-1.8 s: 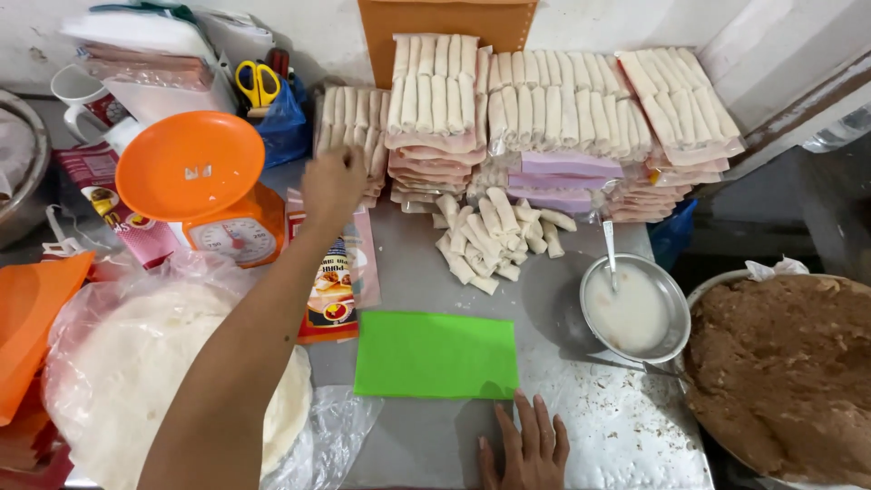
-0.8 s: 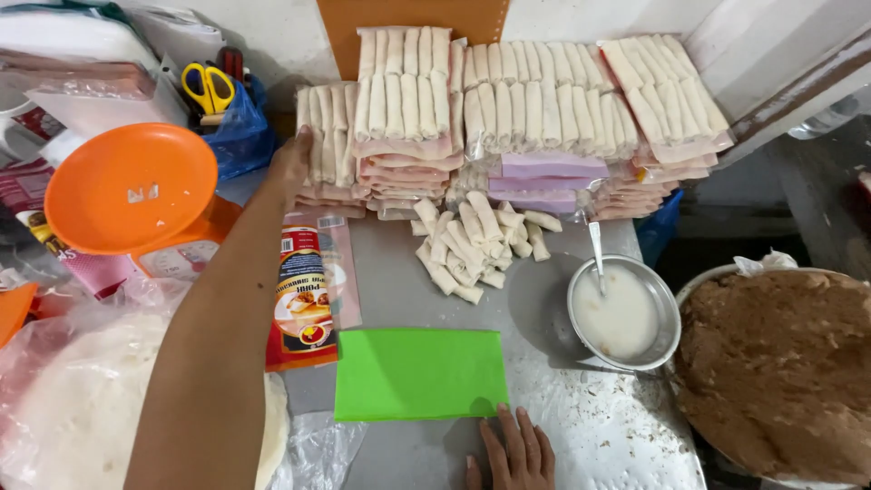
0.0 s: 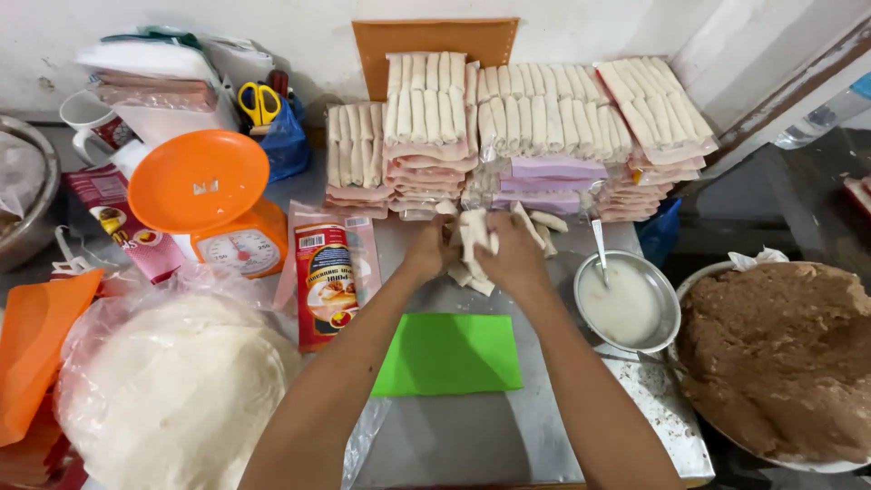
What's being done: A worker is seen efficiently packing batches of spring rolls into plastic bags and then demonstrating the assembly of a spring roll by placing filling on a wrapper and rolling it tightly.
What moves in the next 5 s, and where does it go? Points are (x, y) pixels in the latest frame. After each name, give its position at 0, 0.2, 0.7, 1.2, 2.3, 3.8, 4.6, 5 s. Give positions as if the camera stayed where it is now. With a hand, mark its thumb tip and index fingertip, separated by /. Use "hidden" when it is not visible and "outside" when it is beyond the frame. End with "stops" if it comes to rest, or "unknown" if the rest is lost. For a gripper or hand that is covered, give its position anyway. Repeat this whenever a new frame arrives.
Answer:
spring roll: hidden hidden (402, 393) (422, 403) (429, 405) (438, 407) (426, 408) (425, 405)
spring roll: hidden hidden (410, 329) (421, 388) (427, 392) (437, 394) (425, 393) (425, 391)
spring roll: hidden hidden hidden hidden hidden (420, 300) (439, 312) (451, 307)
left hand: (465, 247)/(453, 222) (453, 238)/(454, 224) (385, 339)/(398, 334) (427, 412)/(415, 359) (439, 413)/(427, 346) (457, 419)/(435, 347) (413, 357)/(387, 313) (439, 311)/(447, 300)
right hand: (475, 249)/(490, 229) (500, 269)/(506, 247) (424, 402)/(411, 384) (450, 292)/(443, 276) (477, 359)/(435, 339) (445, 299)/(435, 291) (428, 352)/(435, 307) (486, 268)/(487, 229)

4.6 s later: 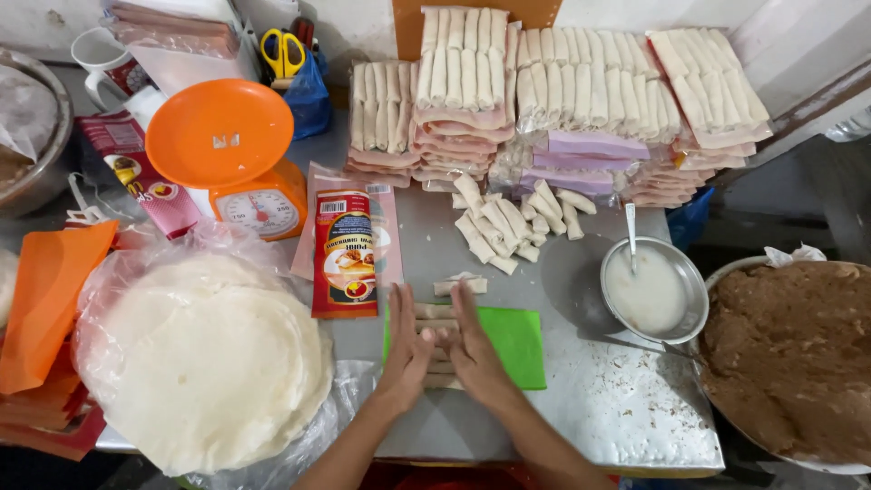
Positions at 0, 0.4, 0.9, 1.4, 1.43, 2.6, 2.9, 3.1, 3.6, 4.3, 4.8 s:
green plastic sheet: (465, 347) (465, 347) (465, 347) (465, 347) (465, 347) (464, 363) (461, 364) (464, 366) (463, 347) (477, 349) (477, 349)
spring roll: (460, 287) (469, 284) (462, 288) (468, 318) (471, 317) (487, 405) (488, 407) (491, 411) (500, 381) stops
spring roll: hidden hidden hidden (492, 360) (495, 358) (494, 390) (495, 393) (497, 399) (502, 367) stops
spring roll: hidden hidden hidden (555, 234) (555, 234) (551, 227) (517, 350) (499, 384) (501, 353) stops
spring roll: hidden hidden hidden hidden hidden hidden hidden (529, 211) (530, 216) (503, 319) (503, 325)
left hand: (433, 331)/(407, 285) (456, 287)/(465, 277) (454, 297)/(457, 279) (463, 332)/(466, 314) (464, 334)/(468, 315) (479, 417)/(497, 373) (483, 419)/(494, 392) (483, 416)/(499, 387) (493, 388)/(495, 348) (493, 388)/(498, 342) (512, 394)/(495, 316)
right hand: (447, 327)/(456, 282) (507, 247)/(511, 206) (552, 207)/(555, 201) (509, 370)/(503, 354) (513, 369)/(507, 353) (559, 256)/(560, 243) (543, 361)/(527, 345) (518, 351)/(507, 345) (537, 232)/(540, 218) (522, 328)/(506, 313) (515, 239)/(515, 214)

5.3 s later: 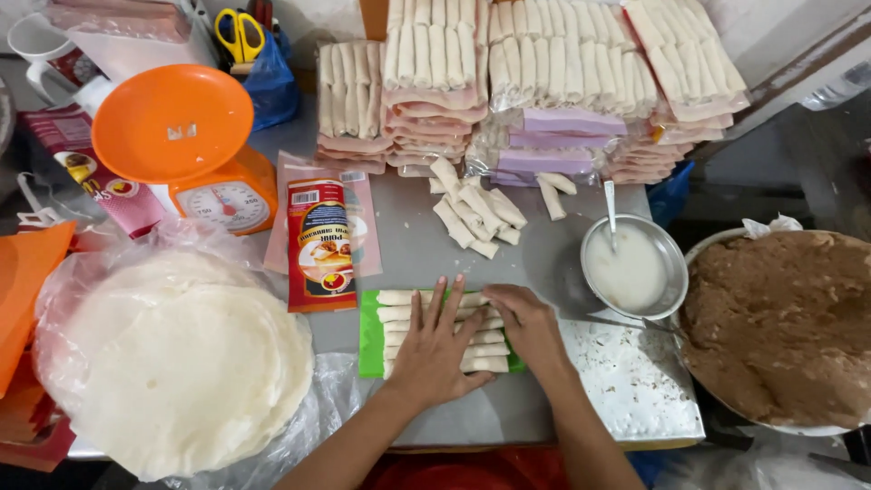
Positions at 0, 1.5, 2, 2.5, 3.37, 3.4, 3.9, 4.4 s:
green plastic sheet: (442, 332) (442, 332) (442, 332) (442, 332) (477, 356) (480, 354) (466, 367) (425, 350)
red printed plastic bag: (321, 245) (450, 296) (451, 361) (445, 368) (291, 314) (303, 311) (337, 319) (376, 322)
left hand: (492, 378)/(483, 309) (441, 360)/(437, 312) (401, 318)/(407, 342) (408, 346)/(396, 375) (352, 320)/(362, 301) (360, 320)/(370, 303) (416, 347)/(403, 310) (416, 342)/(433, 329)
right hand: (499, 306)/(483, 291) (441, 366)/(451, 326) (514, 354)/(506, 379) (511, 342)/(508, 353) (461, 382)/(484, 315) (463, 377)/(489, 316) (453, 409)/(462, 342) (457, 414)/(466, 330)

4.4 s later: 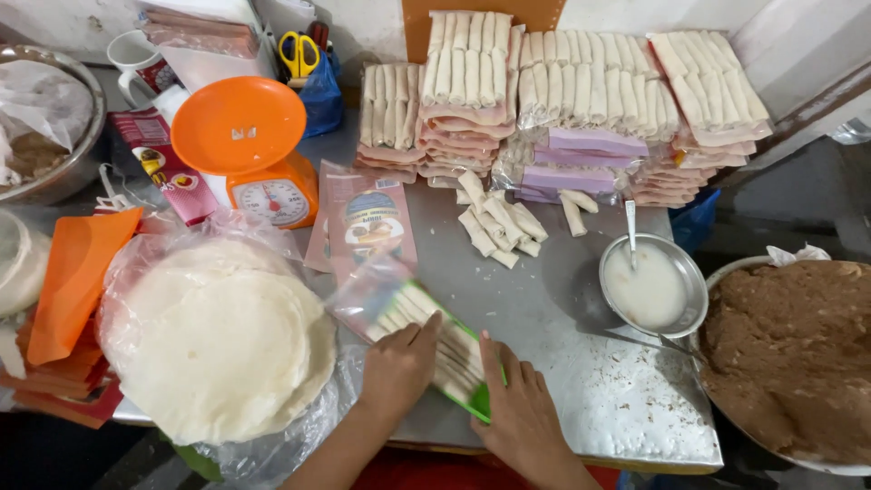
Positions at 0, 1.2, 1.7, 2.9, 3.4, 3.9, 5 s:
green plastic sheet: (442, 347) (644, 312) (447, 309) stops
red printed plastic bag: (397, 320) (493, 388) (366, 239) (236, 126) (236, 126) (236, 126) (323, 18)
left hand: (434, 339)/(451, 329) (500, 408)/(490, 396) (317, 204)/(324, 203) unknown
right hand: (469, 416)/(482, 333) (807, 321)/(790, 318) (509, 388)/(531, 350) stops

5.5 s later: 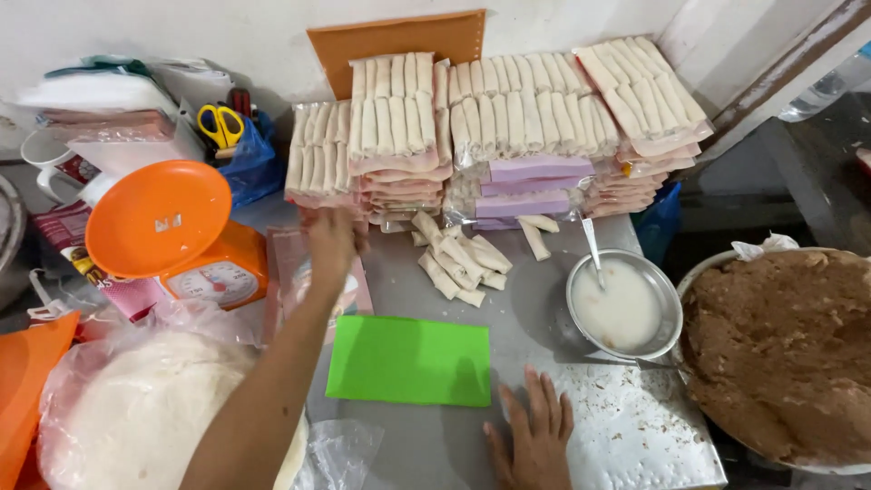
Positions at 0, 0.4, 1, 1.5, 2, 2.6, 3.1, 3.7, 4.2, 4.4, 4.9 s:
green plastic sheet: (410, 361) (410, 361) (410, 361) (410, 361) (420, 378) (432, 378) (432, 378) (432, 403) (425, 398) (422, 406) (422, 406)
spring roll: hidden hidden (378, 326) (375, 430) (400, 420) (412, 422) (403, 424) (400, 438) (397, 434) (398, 436) (382, 445)
spring roll: hidden hidden (395, 319) (428, 382) (406, 406) (413, 409) (408, 408) (407, 424) (406, 421) (405, 422) (395, 429)
spring roll: hidden hidden hidden hidden hidden (428, 340) (423, 383) (420, 409) (420, 407) (419, 408) (412, 413)
spring roll: hidden hidden hidden hidden hidden (411, 334) (398, 379) (408, 399) (406, 397) (405, 398) (394, 399)
left hand: (351, 214)/(359, 221) (433, 292)/(432, 271) (377, 327)/(388, 315) (369, 442)/(375, 413) (400, 437)/(400, 401) (407, 430)/(409, 408) (382, 394)/(392, 368) (431, 457)/(414, 378) (437, 446)/(417, 381) (437, 453)/(409, 373) (392, 380)/(400, 361)
right hand: (492, 419)/(506, 384) (485, 279)/(490, 254) (413, 335)/(403, 286) (436, 393)/(428, 376) (496, 304)/(473, 287) (442, 346)/(423, 340) (443, 385)/(436, 376) (466, 284)/(477, 265) (445, 304)/(432, 297) (433, 249)/(445, 234) (468, 298)/(460, 290)

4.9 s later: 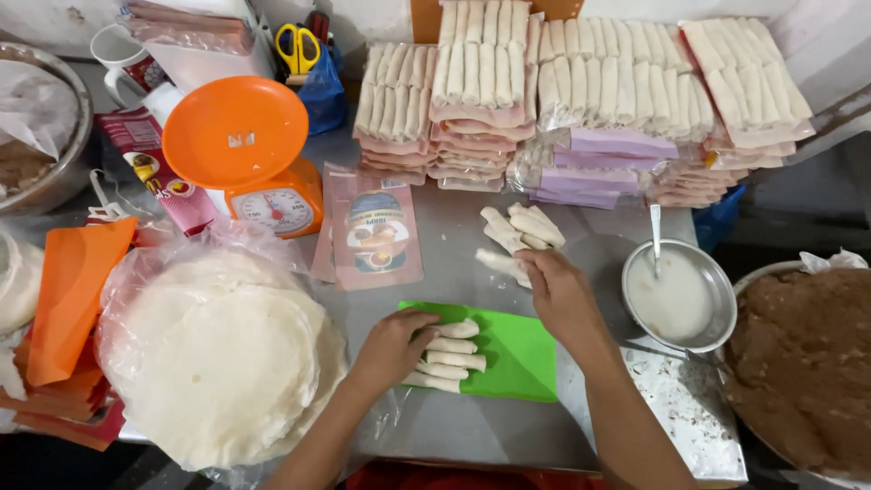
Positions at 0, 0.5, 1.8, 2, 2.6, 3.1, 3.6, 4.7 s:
spring roll: (433, 381) (433, 381) (436, 404) stops
spring roll: (441, 370) (441, 370) (436, 389) stops
spring roll: (456, 361) (456, 361) (436, 376) (443, 370) stops
spring roll: (450, 346) (450, 346) (433, 357) stops
spring roll: (455, 329) (451, 297) (429, 325) stops
spring roll: (498, 263) (447, 330) (431, 341) (438, 337) stops
spring roll: hidden (546, 288) (546, 288) (546, 288) (514, 341) (507, 331) (507, 331) (504, 370)
spring roll: hidden hidden hidden hidden (456, 259) (474, 321) (503, 398) (505, 399)
spring roll: hidden hidden hidden hidden (468, 257) (515, 304) (498, 380) (507, 385)
left hand: (434, 331)/(443, 314) (427, 307)/(441, 297) (404, 364)/(399, 307) (440, 311)/(420, 265) (459, 277)/(452, 255) (480, 322)/(476, 298) (494, 400)/(501, 394) (498, 403)/(500, 368)
right hand: (528, 262)/(519, 253) (472, 329)/(458, 322) (454, 345)/(463, 299) (529, 302)/(539, 267) (530, 356)/(519, 342) (523, 335)/(522, 316) (537, 393)/(512, 373) (533, 253)/(542, 233)

